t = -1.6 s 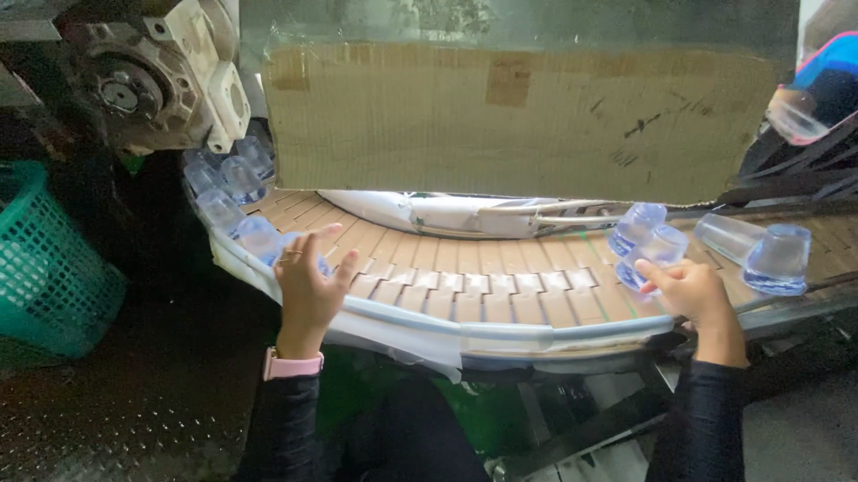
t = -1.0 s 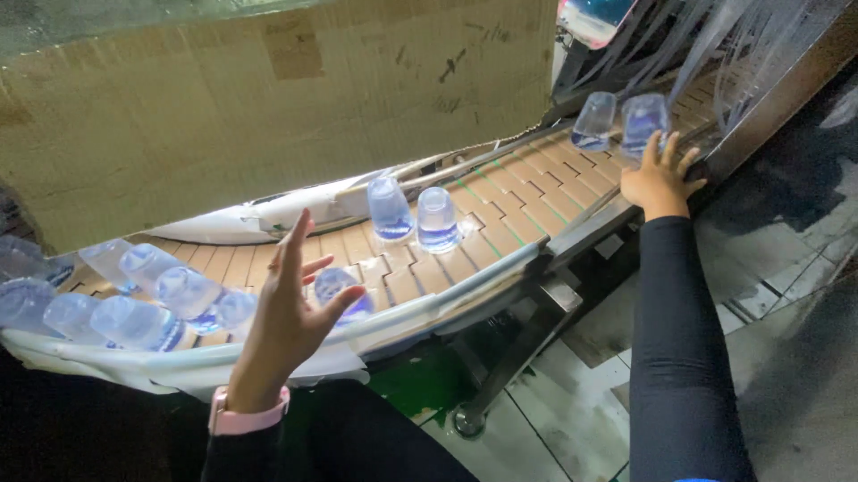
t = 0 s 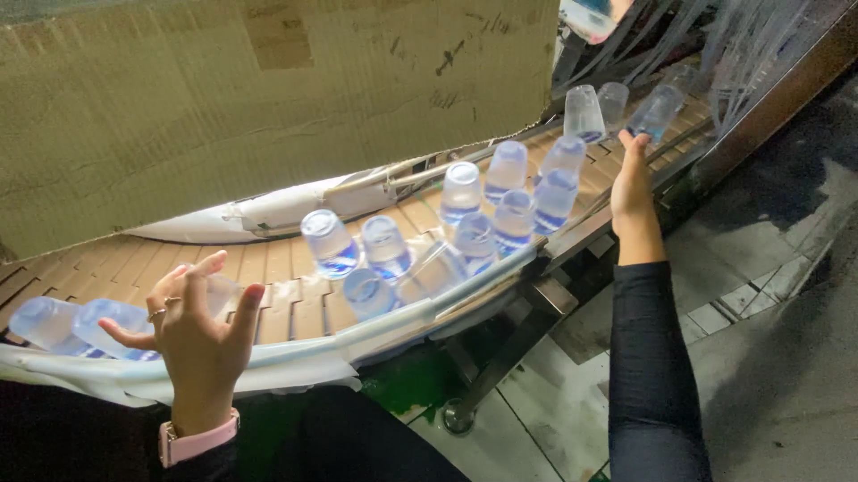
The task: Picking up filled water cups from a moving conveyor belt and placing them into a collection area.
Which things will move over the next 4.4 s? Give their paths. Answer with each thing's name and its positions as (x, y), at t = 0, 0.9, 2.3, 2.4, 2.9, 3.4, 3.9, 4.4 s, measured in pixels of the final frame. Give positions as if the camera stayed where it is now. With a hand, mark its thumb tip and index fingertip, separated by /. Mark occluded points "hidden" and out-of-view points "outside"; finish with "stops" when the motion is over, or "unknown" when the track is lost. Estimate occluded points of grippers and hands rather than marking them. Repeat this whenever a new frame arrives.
clear sealed water cup: (113, 328) (266, 298) (429, 200) (429, 200) (429, 200) hidden hidden hidden
left hand: (255, 289)/(225, 264) (288, 316)/(246, 277) (202, 291)/(131, 264) (205, 290)/(137, 263) (217, 291)/(153, 264) (214, 291)/(154, 263) (222, 292)/(164, 265) (233, 296)/(187, 277)
right hand: (649, 139)/(622, 129) (574, 155)/(555, 140) (438, 223)/(434, 226) (383, 299)/(370, 282) (466, 221)/(462, 254) (559, 176)/(561, 156) (590, 160)/(594, 147) (600, 167)/(586, 142)

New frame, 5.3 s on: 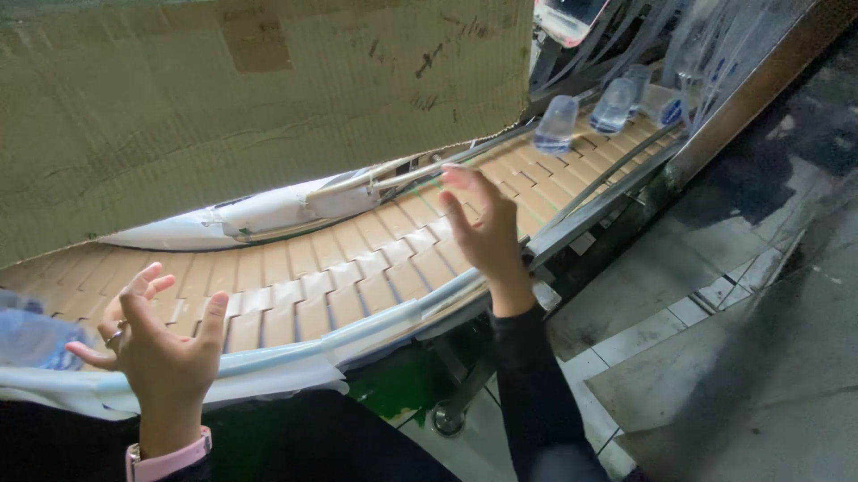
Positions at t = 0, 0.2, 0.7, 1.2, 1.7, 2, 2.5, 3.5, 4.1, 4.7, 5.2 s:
left hand: (217, 302)/(159, 275) (193, 302)/(124, 271) (157, 313)/(112, 273) (166, 315)/(117, 275) (153, 308)/(120, 270) (156, 307)/(129, 267) (152, 315)/(124, 272) (169, 305)/(130, 276) (104, 348)/(26, 317) (368, 276)/(349, 219) (176, 285)/(146, 263)
right hand: (445, 194)/(443, 172) (349, 266)/(352, 222) (361, 293)/(380, 301) (515, 211)/(487, 246) (546, 179)/(547, 158) (558, 171)/(551, 139) (502, 156)/(509, 139) (397, 226)/(400, 181) (402, 219)/(404, 191) (430, 256)/(427, 243) (564, 163)/(543, 177)

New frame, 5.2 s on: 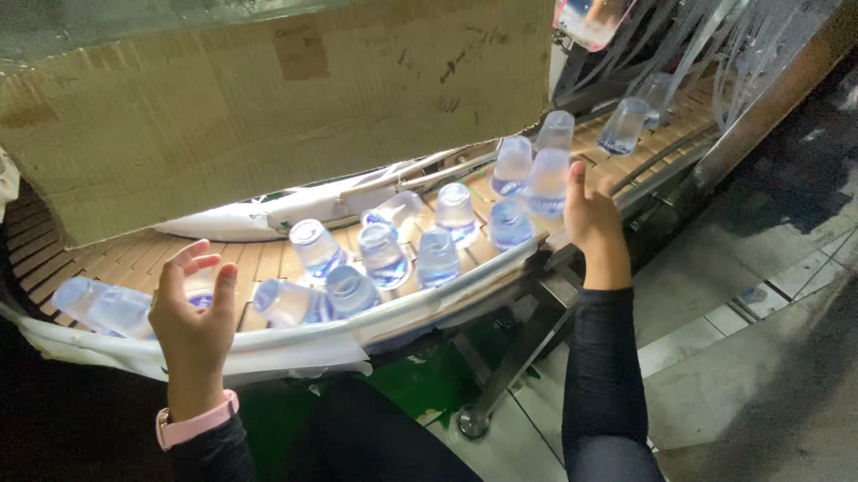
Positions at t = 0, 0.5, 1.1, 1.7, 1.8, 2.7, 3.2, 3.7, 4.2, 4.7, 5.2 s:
clear sealed water cup: (83, 301) (283, 306) (210, 259) (355, 219) (355, 219) (355, 219) (355, 219) hidden hidden hidden hidden
clear sealed water cup: hidden hidden hidden hidden hidden hidden hidden hidden (296, 311) (366, 287) (493, 233)
left hand: (228, 268)/(205, 248) (304, 314)/(288, 288) (277, 298)/(241, 257) (259, 291)/(239, 274) (251, 291)/(234, 275) (314, 285)/(251, 216) (233, 278)/(172, 251) (235, 286)/(214, 264) (293, 308)/(244, 257) (286, 305)/(263, 279) (288, 297)/(265, 276)
right hand: (579, 165)/(564, 181) (644, 170)/(623, 147) (466, 218)/(489, 210) (420, 242)/(452, 223) (434, 240)/(469, 234) (405, 253)/(434, 212) (451, 197)/(460, 230) (504, 179)/(520, 153) (513, 172)/(523, 154) (349, 291)/(358, 265) (393, 291)/(387, 264)

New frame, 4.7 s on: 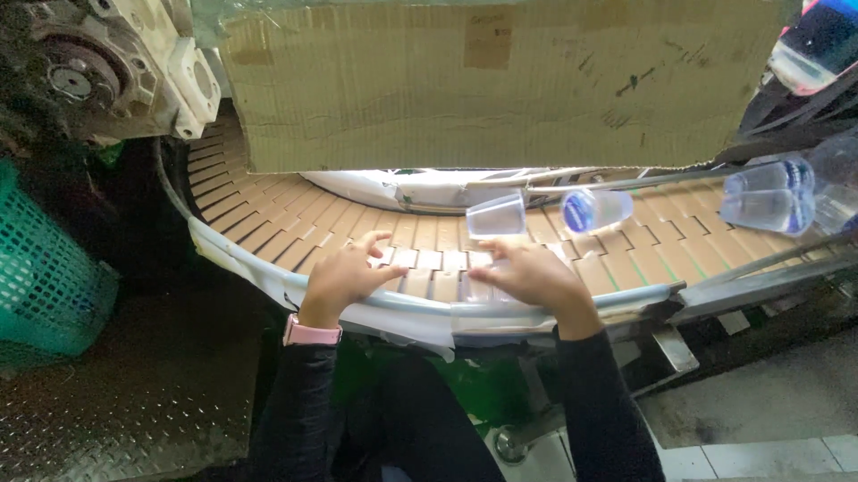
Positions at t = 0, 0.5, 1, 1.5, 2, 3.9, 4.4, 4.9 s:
clear sealed water cup: (485, 274) (628, 261) (628, 261) (739, 198) (763, 220) hidden hidden hidden
left hand: (409, 268)/(391, 239) (411, 262)/(393, 237) (399, 267)/(382, 228) (398, 251)/(366, 215) (323, 249)/(314, 207) (398, 246)/(394, 225) unknown
right hand: (468, 274)/(476, 252) (505, 286)/(503, 260) (770, 185)/(779, 172) (702, 226)/(738, 202) (757, 206)/(782, 191) (734, 174)/(726, 174) outside outside/(845, 152)

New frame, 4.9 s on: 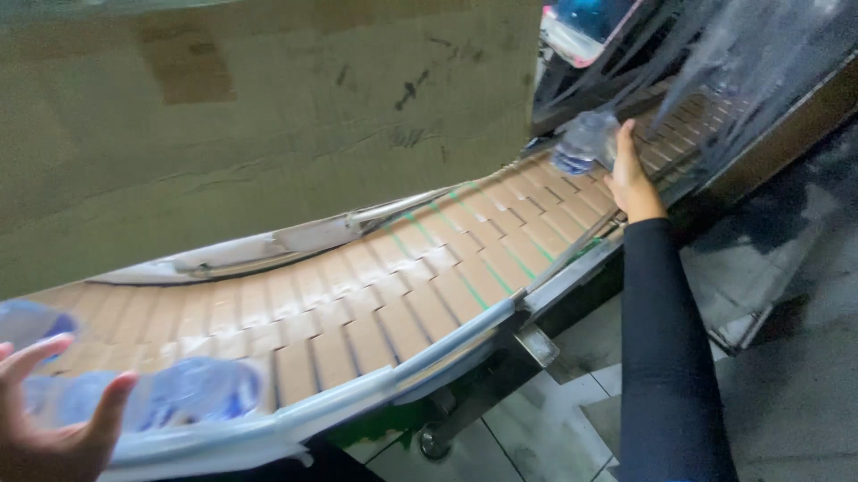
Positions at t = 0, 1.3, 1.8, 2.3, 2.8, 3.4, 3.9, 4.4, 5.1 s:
clear sealed water cup: hidden (51, 444) (152, 383) (108, 357) (108, 357) hidden hidden hidden hidden
left hand: (128, 378)/(53, 352) (126, 408)/(64, 368) (154, 405)/(134, 357) (121, 393)/(81, 357) (97, 393)/(66, 361) (61, 413)/outside (182, 445)/(146, 358) (137, 418)/(96, 377) (203, 431)/(165, 388)
right hand: (635, 122)/(624, 125) (624, 219)/(625, 186) (567, 226)/(565, 184) (439, 274)/(480, 238) (369, 311)/(400, 284) (349, 315)/(357, 288) (381, 314)/(404, 277) (446, 287)/(444, 285) (587, 215)/(593, 189)

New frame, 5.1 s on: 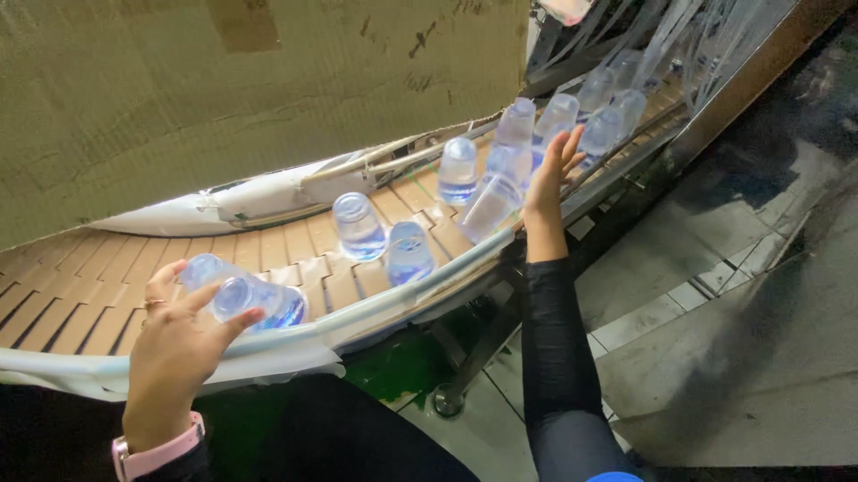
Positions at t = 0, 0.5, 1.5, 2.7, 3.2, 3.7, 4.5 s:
clear sealed water cup: (257, 303) (194, 282) (380, 189) hidden hidden hidden hidden
clear sealed water cup: hidden hidden hidden hidden (72, 334) (267, 296) (167, 263)
left hand: (259, 314)/(224, 290) (204, 298)/(171, 265) (114, 310)/(80, 282) (206, 310)/(161, 265) (187, 317)/(138, 276) (273, 297)/(248, 268) (253, 292)/(227, 266)
right hand: (569, 140)/(577, 127) (551, 137)/(538, 123) (304, 258)/(318, 213) (444, 203)/(451, 227) (588, 155)/(571, 149) (550, 139)/(537, 138) (352, 220)/(350, 197)

